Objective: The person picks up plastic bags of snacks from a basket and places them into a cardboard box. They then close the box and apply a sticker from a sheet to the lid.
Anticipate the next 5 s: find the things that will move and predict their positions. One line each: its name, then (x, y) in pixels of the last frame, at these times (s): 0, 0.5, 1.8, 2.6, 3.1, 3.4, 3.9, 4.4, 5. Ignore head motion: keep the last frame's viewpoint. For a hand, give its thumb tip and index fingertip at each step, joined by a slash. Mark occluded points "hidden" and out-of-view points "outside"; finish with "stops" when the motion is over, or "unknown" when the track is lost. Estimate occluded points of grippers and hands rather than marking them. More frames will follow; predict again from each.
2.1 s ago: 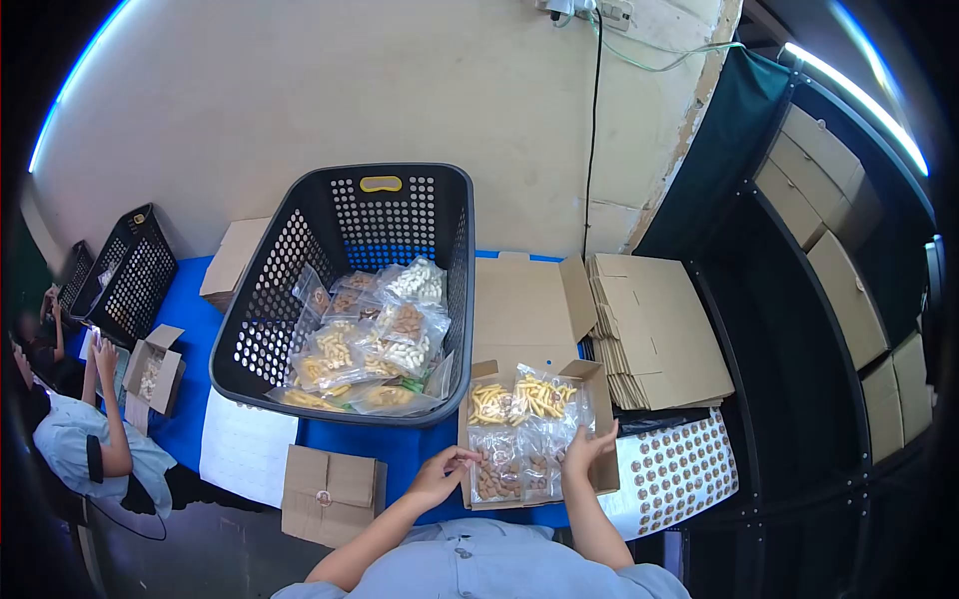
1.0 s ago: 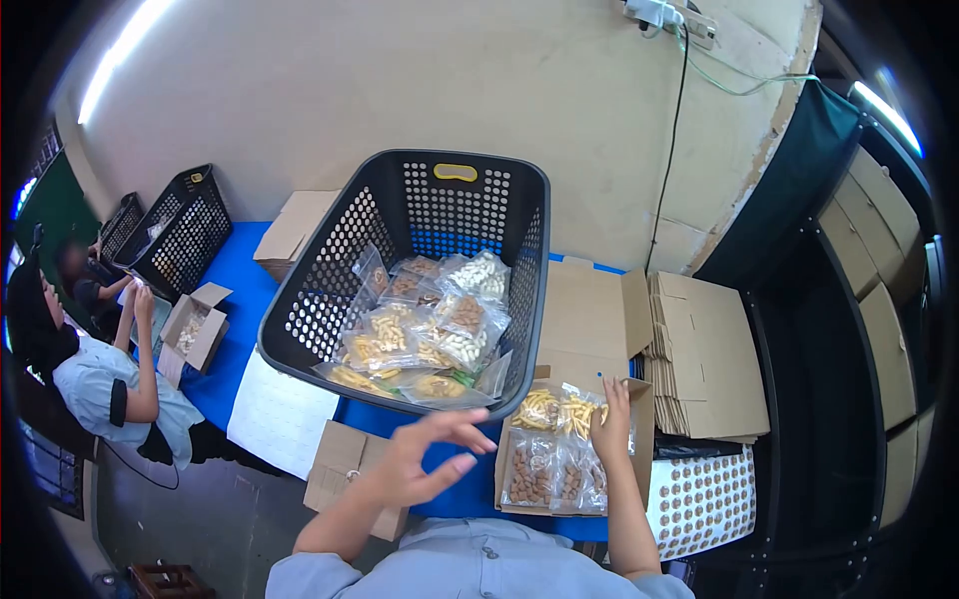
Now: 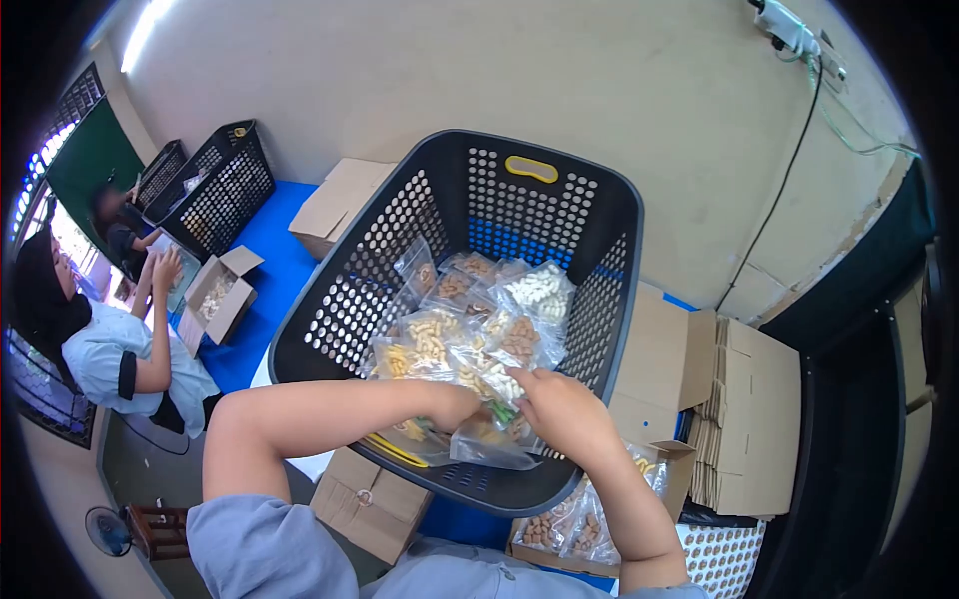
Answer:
clear bag of yellow snack sticks: (432, 425) (486, 264) (625, 537) (585, 532) (581, 546) (583, 563) (583, 555) (599, 561) (659, 545)
left hand: (453, 439)/(487, 422) (492, 291)/(490, 242) (614, 545)/(621, 520) (579, 551)/(579, 506) (578, 538)/(579, 530) (572, 536)/(586, 531) outside/(595, 525) (572, 587)/(601, 566) (569, 560)/(580, 533)
right hand: (526, 404)/(519, 376) (560, 353)/(585, 303) (637, 550)/(650, 528) (600, 538)/(611, 524) (606, 544)/(600, 536) (635, 562)/(610, 553) (563, 589)/(594, 544) (596, 569)/(614, 554) (700, 548)/(690, 552)

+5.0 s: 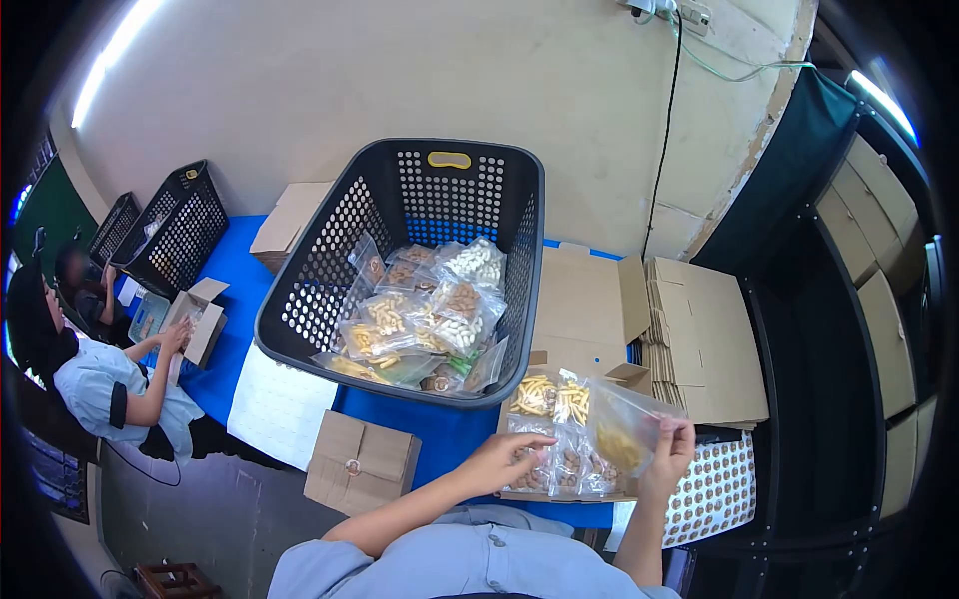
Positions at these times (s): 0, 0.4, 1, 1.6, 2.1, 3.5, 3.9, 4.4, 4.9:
clear bag of yellow snack sticks: (626, 430) (575, 420) (535, 456) (532, 468) stops
clear bag of yellow snack sticks: (354, 368) (354, 368) (354, 368) (354, 368) (366, 376) (431, 291) (597, 356) (577, 408) (551, 448)
left hand: (546, 462)/(550, 440) (555, 454)/(553, 416) (519, 453)/(515, 423) (386, 311)/(386, 318) (354, 388)/(365, 368) (419, 293)/(426, 286) (511, 434)/(514, 355) (522, 444)/(521, 400) (545, 452)/(544, 433)
right hand: (665, 421)/(659, 429) (594, 438)/(594, 417) (556, 463)/(572, 445) (562, 369)/(561, 345) (459, 337)/(452, 316) (436, 356)/(455, 288) (562, 396)/(584, 349) (581, 428)/(582, 402) (558, 459)/(556, 445)

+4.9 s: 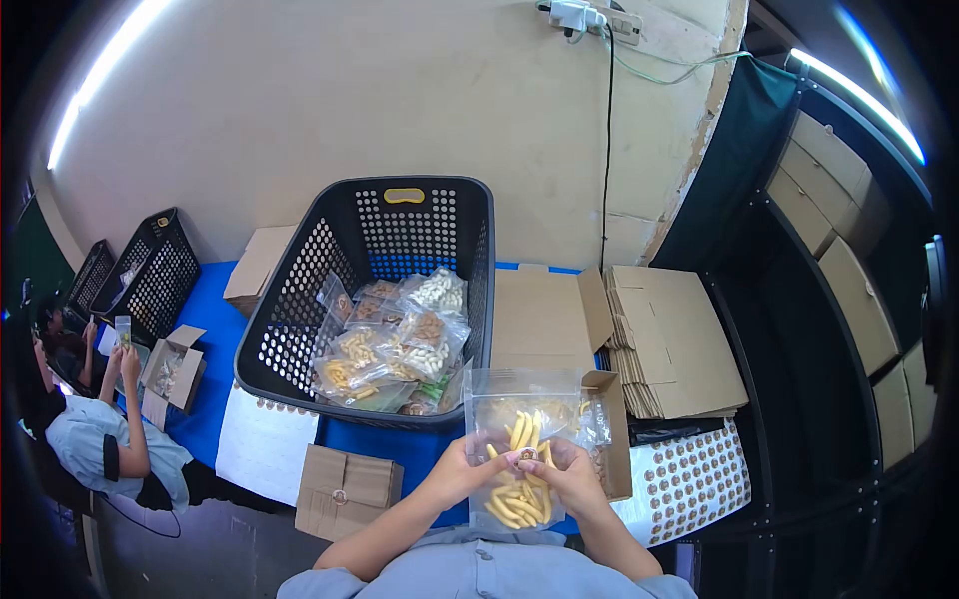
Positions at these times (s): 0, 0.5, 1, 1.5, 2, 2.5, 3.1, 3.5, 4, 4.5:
clear bag of yellow snack sticks: (520, 454) (517, 446) (523, 445) (516, 438) (510, 455) (563, 440) (556, 437) (587, 448) (550, 441) (612, 415)
left hand: (513, 457)/(512, 441) (503, 444)/(505, 440) (523, 463)/(507, 441) (508, 448)/(496, 446) (509, 457)/(500, 434) (483, 404)/(501, 399) (543, 446)/(560, 427) (504, 429)/(539, 414) (543, 452)/(539, 426) (535, 480)/(541, 463)
right hand: (527, 463)/(525, 450) (529, 447)/(524, 447) (525, 446)/(525, 443) (523, 444)/(521, 441) (529, 451)/(528, 447) (616, 410)/(596, 400) (547, 439)/(580, 396) (640, 402)/(624, 400) (578, 431)/(585, 404) (628, 427)/(623, 422)

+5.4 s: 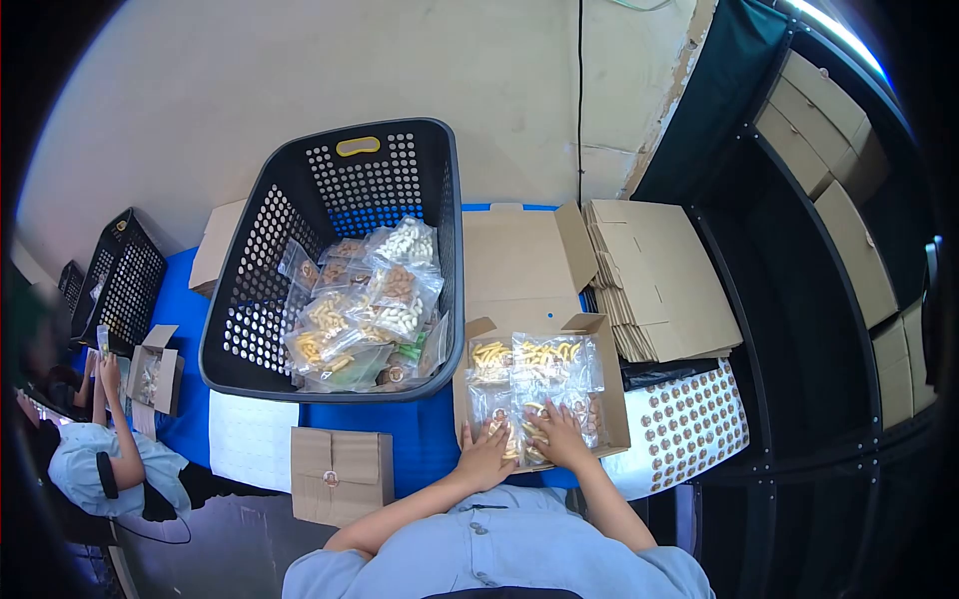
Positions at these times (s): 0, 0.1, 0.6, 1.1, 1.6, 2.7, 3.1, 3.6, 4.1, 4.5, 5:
clear bag of yellow snack sticks: (538, 424) (538, 424) (541, 428) (541, 428) (541, 428) (541, 428) (541, 428) (519, 427) (520, 432) (520, 432) (619, 345)
clear bag of yellow snack sticks: (310, 347) (310, 347) (310, 347) (312, 347) (327, 310) (534, 415) (428, 367) (372, 368) (368, 369) (373, 372) (376, 373)
left hand: (515, 461)/(508, 430) (516, 462)/(506, 428) (422, 400)/(442, 375) (303, 388)/(310, 376) (310, 353)/(300, 327) (492, 457)/(482, 364) (422, 427)/(416, 374) (340, 401)/(361, 372) (342, 400)/(357, 371) (345, 403)/(360, 375) (350, 405)/(363, 377)
right hand: (530, 443)/(528, 415) (530, 444)/(527, 416) (524, 378)/(521, 351) (391, 311)/(381, 295) (388, 324)/(385, 308) (568, 371)/(587, 325) (608, 335)/(613, 320) (521, 424)/(551, 392) (564, 408)/(557, 403) (543, 424)/(544, 423) (638, 362)/(639, 361)

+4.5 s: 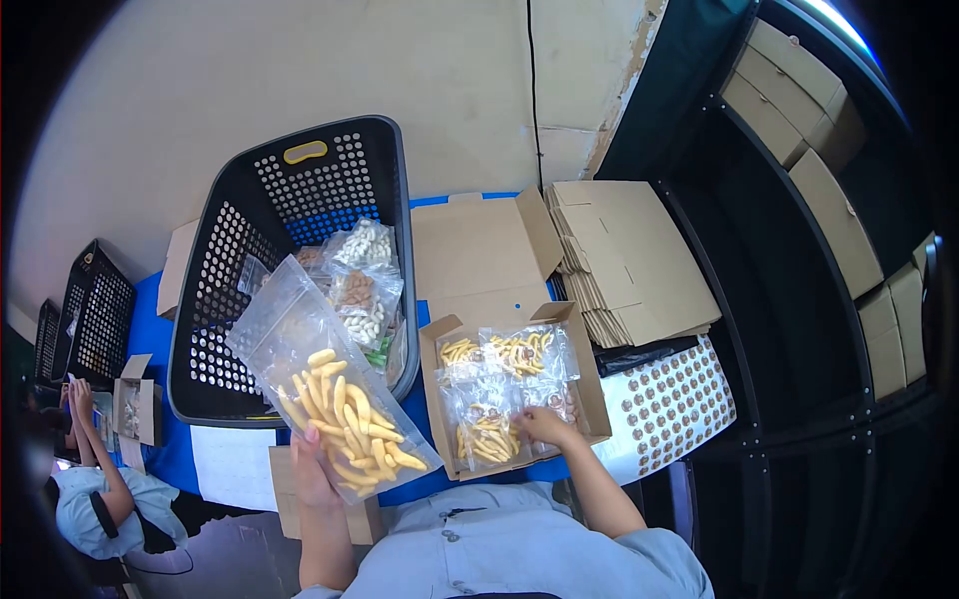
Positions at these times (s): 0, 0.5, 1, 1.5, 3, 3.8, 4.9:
clear bag of yellow snack sticks: (496, 430) (589, 334) (565, 351) (514, 422) (487, 516) stops
clear bag of yellow snack sticks: (333, 389) (332, 391) (330, 395) (380, 424) (459, 415) (465, 421) (467, 458)
left hand: (304, 427)/(318, 395) (308, 430)/(320, 397) (298, 431)/(321, 401) (351, 480)/(362, 419) (467, 443)/(460, 417) (484, 461)/(469, 426) (414, 457)/(436, 422)
right hand: (519, 419)/(521, 418) (611, 350)/(613, 348) (588, 359)/(587, 354) (539, 417)/(549, 400) (487, 433)/(490, 411) (471, 428)/(482, 412) (526, 430)/(497, 423)

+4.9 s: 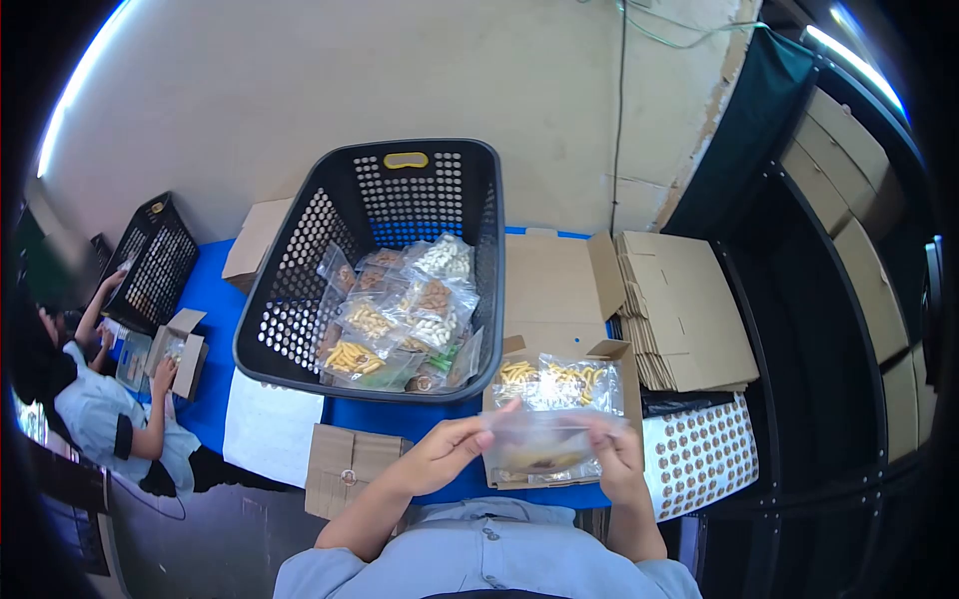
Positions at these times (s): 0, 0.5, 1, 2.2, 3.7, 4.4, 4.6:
clear bag of yellow snack sticks: (542, 443) (536, 434) (539, 473) (526, 444) (648, 399) (594, 442) (593, 430)
left hand: (493, 438)/(514, 413) (533, 484)/(552, 444) (513, 493)/(540, 462) (488, 450)/(532, 436) (433, 404)/(454, 401) (298, 338)/(312, 336) (311, 346)/(320, 343)
right hand: (592, 429)/(566, 423) (539, 460)/(583, 394) (575, 457)/(553, 456) (590, 413)/(575, 421) (685, 371)/(674, 373) (578, 429)/(589, 412) (568, 371)/(573, 351)

